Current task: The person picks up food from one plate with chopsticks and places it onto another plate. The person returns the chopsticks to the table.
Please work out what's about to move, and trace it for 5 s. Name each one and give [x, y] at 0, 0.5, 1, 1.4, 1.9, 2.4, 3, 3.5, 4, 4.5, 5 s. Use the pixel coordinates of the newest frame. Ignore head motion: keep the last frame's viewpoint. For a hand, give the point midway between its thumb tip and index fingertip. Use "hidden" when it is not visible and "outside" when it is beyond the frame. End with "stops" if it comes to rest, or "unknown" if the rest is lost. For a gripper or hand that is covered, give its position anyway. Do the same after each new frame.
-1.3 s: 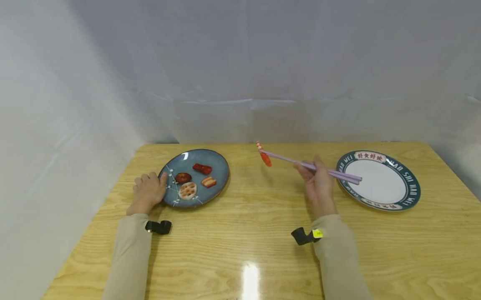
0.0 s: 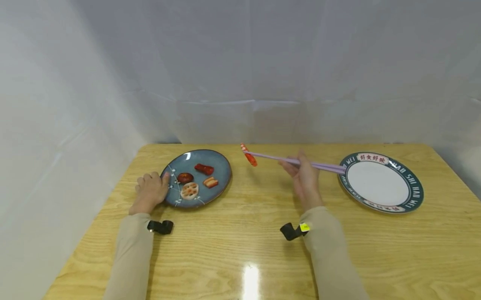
pair of purple chopsticks: [295, 162] [281, 165] [272, 167] [262, 163] [250, 163] [240, 164] [234, 167] [230, 169] [228, 170] [225, 171] [224, 170]
red-orange toy crayfish: [250, 157] [238, 165] [230, 169] [226, 168] [221, 168] [220, 167] [220, 166] [220, 165] [216, 166] [212, 168] [211, 168]
right hand: [288, 152] [272, 156] [262, 157] [253, 153] [240, 152] [228, 156] [222, 161] [218, 164] [215, 166] [212, 168] [209, 167]

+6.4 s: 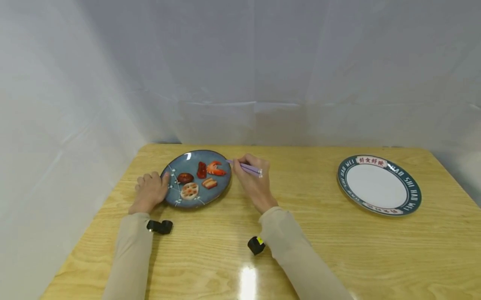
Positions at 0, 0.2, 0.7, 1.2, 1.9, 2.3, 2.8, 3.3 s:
pair of purple chopsticks: [242, 167] [247, 169] [264, 175] [284, 189] [288, 198] [289, 201] [289, 202] hidden
right hand: [230, 163] [235, 167] [254, 174] [272, 186] [279, 194] [280, 197] [280, 198] unknown

